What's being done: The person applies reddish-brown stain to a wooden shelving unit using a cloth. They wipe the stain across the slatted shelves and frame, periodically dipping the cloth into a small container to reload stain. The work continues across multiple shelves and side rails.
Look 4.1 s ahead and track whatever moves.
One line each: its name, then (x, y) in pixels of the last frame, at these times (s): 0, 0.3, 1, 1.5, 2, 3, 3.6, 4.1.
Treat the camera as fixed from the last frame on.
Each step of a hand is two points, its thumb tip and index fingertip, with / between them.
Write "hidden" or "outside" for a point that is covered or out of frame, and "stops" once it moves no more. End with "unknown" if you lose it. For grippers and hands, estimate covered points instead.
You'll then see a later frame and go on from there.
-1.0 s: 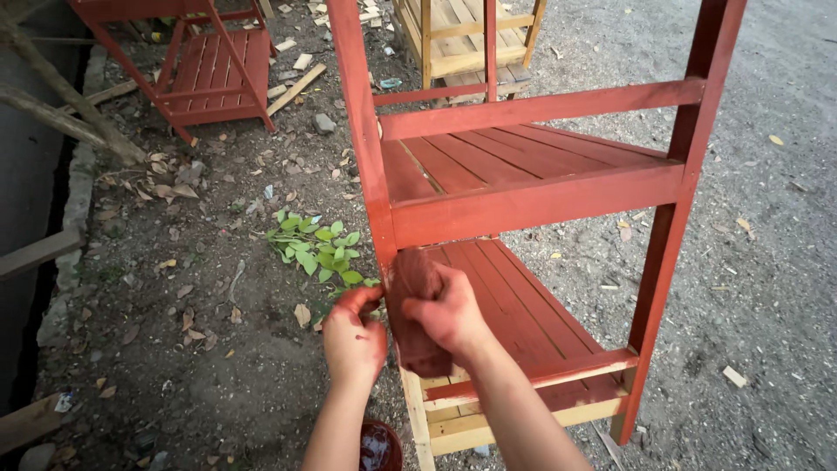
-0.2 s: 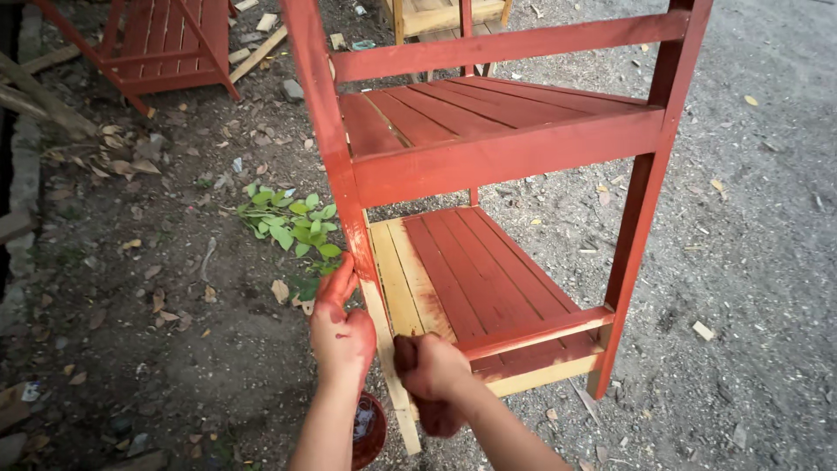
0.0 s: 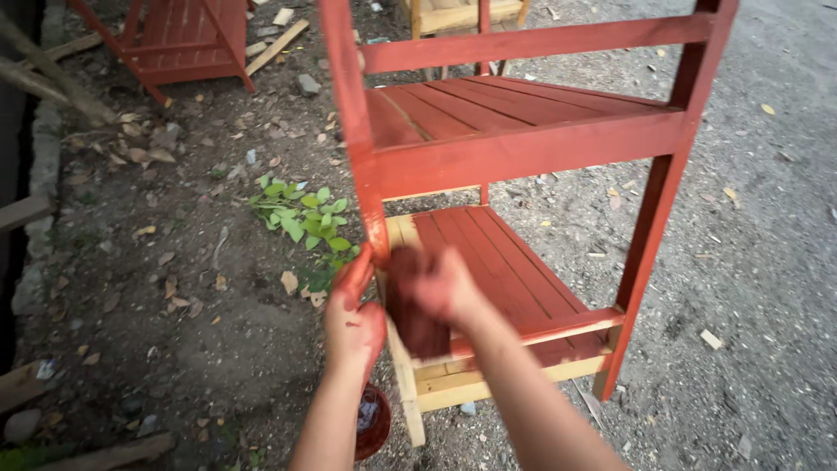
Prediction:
stain-soaked reddish-brown cloth: (415, 306) (412, 325) (463, 413) (418, 350) (427, 363) (373, 231) (395, 305) (368, 168)
left hand: (367, 313)/(366, 246) (373, 307)/(375, 242) (377, 315)/(361, 255) (395, 386)/(381, 336) (399, 389)/(381, 337) (367, 344)/(339, 306) (355, 320)/(336, 279) (357, 291)/(345, 250)
right hand: (400, 284)/(401, 273) (400, 310)/(403, 285) (439, 392)/(421, 368) (427, 364)/(418, 349) (458, 386)/(424, 375) (370, 251)/(374, 202) (393, 294)/(388, 258) (366, 207)/(370, 128)

